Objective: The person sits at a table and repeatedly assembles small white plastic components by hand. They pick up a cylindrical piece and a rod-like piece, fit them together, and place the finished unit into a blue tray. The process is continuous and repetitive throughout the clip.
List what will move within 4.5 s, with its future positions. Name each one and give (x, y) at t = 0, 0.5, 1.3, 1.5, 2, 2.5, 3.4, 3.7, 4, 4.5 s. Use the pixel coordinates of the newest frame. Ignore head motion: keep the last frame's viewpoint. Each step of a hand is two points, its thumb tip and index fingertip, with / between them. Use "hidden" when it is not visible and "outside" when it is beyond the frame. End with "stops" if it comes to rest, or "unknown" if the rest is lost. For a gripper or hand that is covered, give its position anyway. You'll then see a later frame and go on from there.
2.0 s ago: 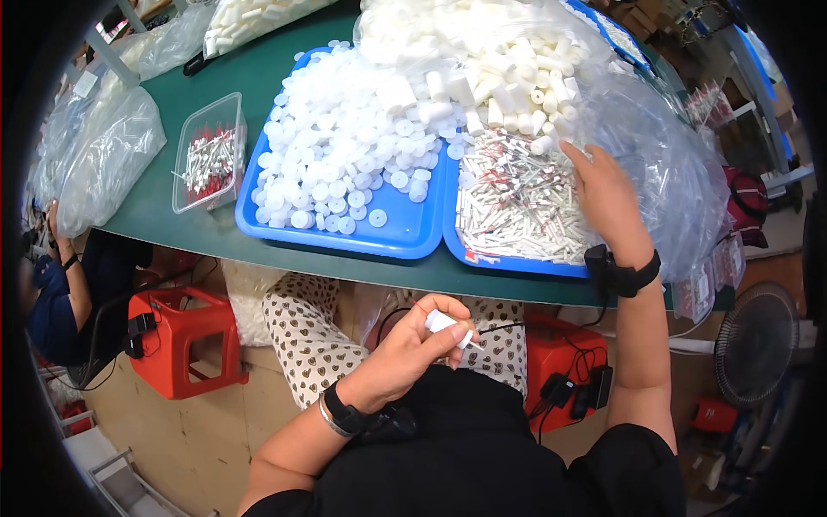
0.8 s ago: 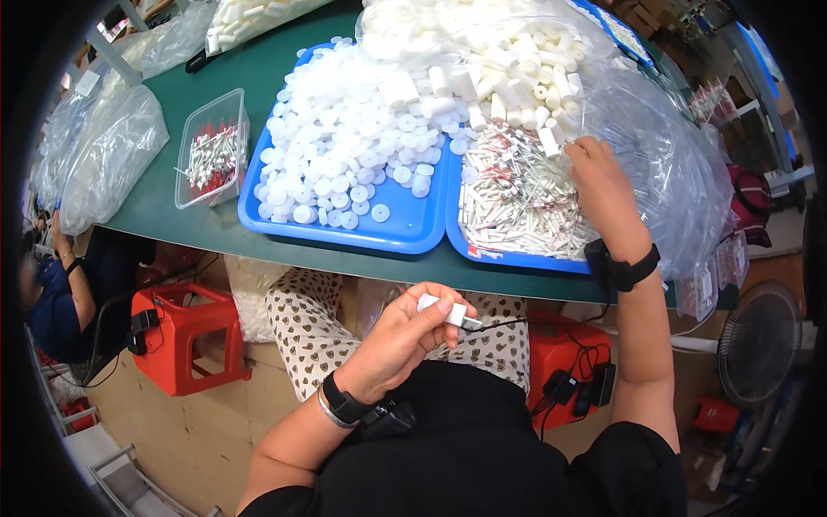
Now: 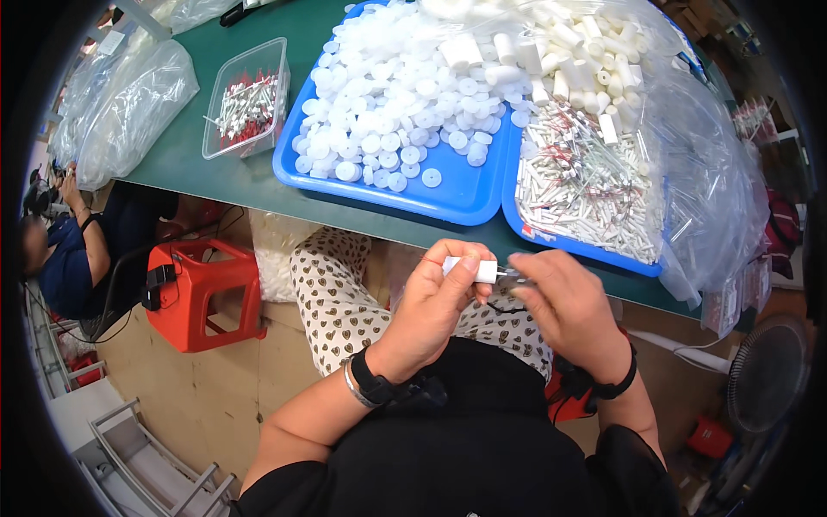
white plastic cylinder with pin: (473, 270) (483, 289) (485, 291) (473, 294) (468, 297) (455, 290) (463, 297) (467, 298) (479, 276) hidden
left hand: (467, 255)/(481, 256) (498, 296)/(502, 260) (468, 271)/(503, 252) (458, 267)/(494, 254) (442, 270)/(485, 260) (429, 272)/(470, 268) (439, 268)/(475, 270) (447, 277)/(480, 274) (453, 293)/(472, 303) (443, 225)/(448, 199)
right hand: (522, 289)/(524, 258) (502, 304)/(499, 283) (482, 299)/(487, 279) (471, 302)/(473, 278) (461, 303)/(463, 285) (460, 288)/(448, 296) (456, 304)/(461, 293) (457, 302)/(458, 296) (473, 284)/(475, 264) (563, 254)/(552, 237)

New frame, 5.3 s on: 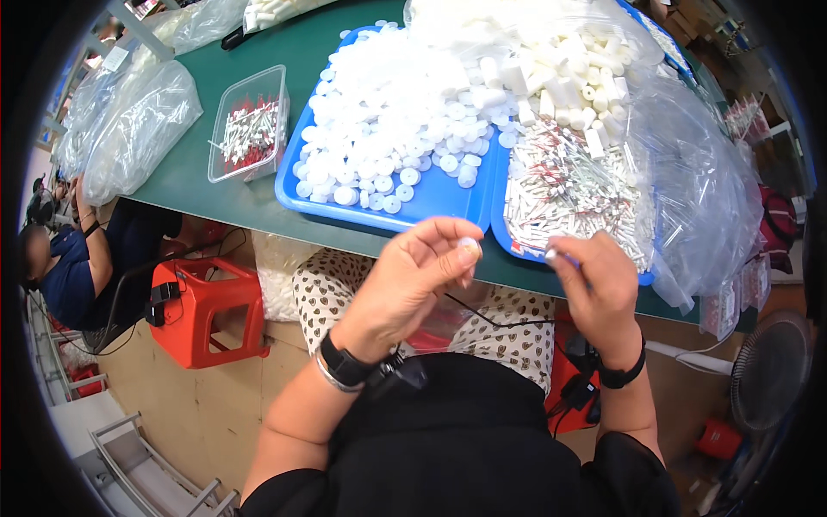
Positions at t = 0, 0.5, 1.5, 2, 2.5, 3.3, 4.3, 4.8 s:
translucent round disc: (469, 249) (465, 271) (485, 285) (480, 282) (471, 274) (481, 274) (463, 275) (476, 297)
red-tipped white pin: (550, 255) (500, 284) (495, 287) (486, 287) (486, 284) (491, 279) (477, 291) (484, 317)
thin white sleeve: hidden hidden hidden hidden hidden (505, 286) (492, 308) (493, 333)
white plastic cylinder: (594, 143) (594, 143) (594, 143) (594, 143) (594, 143) (594, 143) (596, 146) (508, 297)
left hand: (465, 244)/(477, 233) (443, 259)/(478, 260) (474, 282)/(499, 277) (462, 274)/(487, 272) (456, 269)/(478, 259) (474, 278)/(486, 254) (450, 269)/(480, 263) (464, 294)/(491, 285)
right hand: (557, 259)/(559, 246) (519, 292)/(518, 279) (502, 298)/(507, 296) (505, 292)/(506, 285) (567, 234)/(565, 233) (514, 281)/(502, 281) (598, 160)/(600, 151) (514, 286)/(496, 286)

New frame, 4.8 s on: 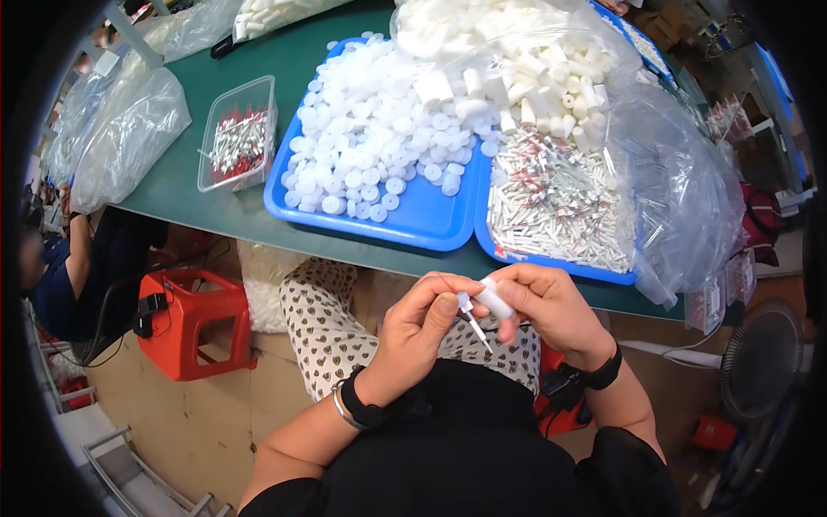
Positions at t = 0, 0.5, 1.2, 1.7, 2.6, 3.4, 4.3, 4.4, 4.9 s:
translucent round disc: (463, 300) (467, 294) (435, 299) (427, 289) (452, 305) (450, 309) (442, 298) (440, 299) (438, 310)
red-tipped white pin: (472, 319) (479, 313) (488, 305) (479, 289) hidden hidden hidden hidden hidden
white plastic cylinder: (494, 300) (479, 310) (456, 302) (448, 290) (454, 304) (458, 310) (451, 305) (450, 305) (448, 324)
left hand: (451, 298)/(477, 289) (458, 294)/(472, 279) (459, 293)/(474, 287) (446, 276)/(460, 278) (477, 307)/(486, 272) (445, 295)/(478, 277) (424, 286)/(465, 268) stops
right hand: (499, 289)/(481, 290) (490, 304)/(488, 296) (581, 206)/(587, 185) (499, 307)/(499, 284) (469, 316)/(465, 298) (462, 318)/(462, 299) (449, 314)/(450, 297) (450, 313)/(449, 296) (461, 301)/(441, 335)

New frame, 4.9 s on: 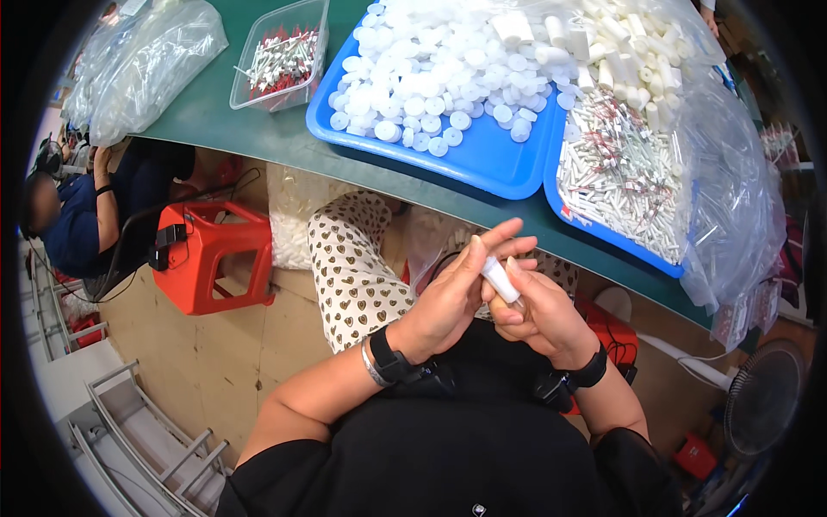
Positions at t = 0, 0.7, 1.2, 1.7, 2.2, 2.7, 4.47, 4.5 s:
left hand: (475, 235)/(521, 228) (472, 241)/(512, 239) (467, 243)/(506, 239) (465, 258)/(477, 259) (482, 182)/(487, 166) (519, 142)/(523, 128) (504, 222)/(523, 224) (509, 227)/(527, 229)
right hand: (514, 259)/(487, 293) (485, 286)/(496, 270) (490, 276)/(481, 283) (488, 280)/(500, 264) (609, 221)/(609, 212) (615, 205)/(620, 197) (555, 261)/(560, 254) (554, 261)/(559, 254)

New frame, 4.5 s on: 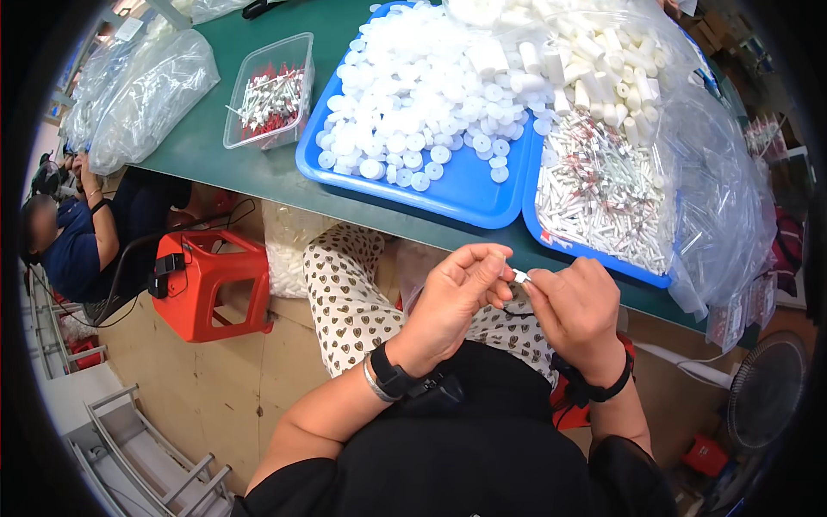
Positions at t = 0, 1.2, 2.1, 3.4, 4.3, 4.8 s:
translucent round disc: (501, 265) (492, 259) (486, 242) (524, 251) (522, 270) (490, 266)
red-tipped white pin: (519, 275) (512, 274) (510, 254) (535, 270) (535, 287) (535, 296)
thin white sleeve: hidden hidden (544, 266) (547, 290) hidden hidden
white plastic cylinder: hidden hidden hidden (637, 168) (534, 289) (514, 281)
left hand: (490, 255)/(509, 255) (480, 251)/(498, 244) (477, 238)/(493, 227) (511, 245)/(537, 234) (517, 273)/(530, 254) (500, 265)/(509, 263)
right hand: (535, 284)/(539, 278) (582, 231)/(581, 224) (549, 274)/(554, 263) (633, 186)/(635, 169) (548, 284)/(548, 280) (684, 213)/(675, 188)

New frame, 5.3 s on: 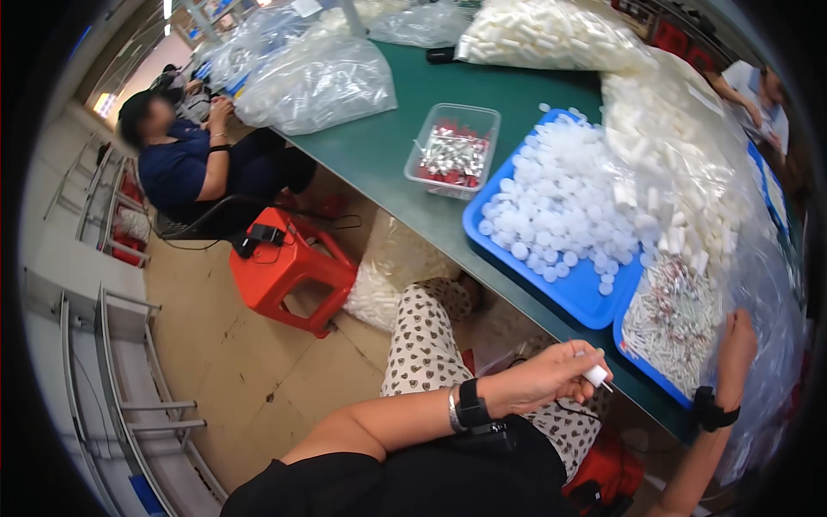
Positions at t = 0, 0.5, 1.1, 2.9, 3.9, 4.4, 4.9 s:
translucent round disc: (580, 361) (576, 338) (570, 339) (558, 360) (548, 369) (539, 373) hidden
red-tipped white pin: (609, 386) (610, 359) (608, 359) hidden hidden hidden hidden
white plastic cylinder: (593, 372) (593, 348) (589, 348) (568, 371) (553, 381) (543, 382) (566, 368)
left hand: (597, 353)/(601, 368) (595, 334)/(600, 344) (587, 340)/(592, 338) (560, 342)/(588, 348) (543, 344)/(570, 359) (538, 356)/(559, 369) (535, 367)/(545, 381)
right hand: (731, 322)/(736, 313) (715, 328)/(720, 309) (619, 373)/(624, 353) (558, 377)/(570, 362) (567, 370)/(541, 384) (550, 374)/(534, 385) (557, 375)/(564, 364)

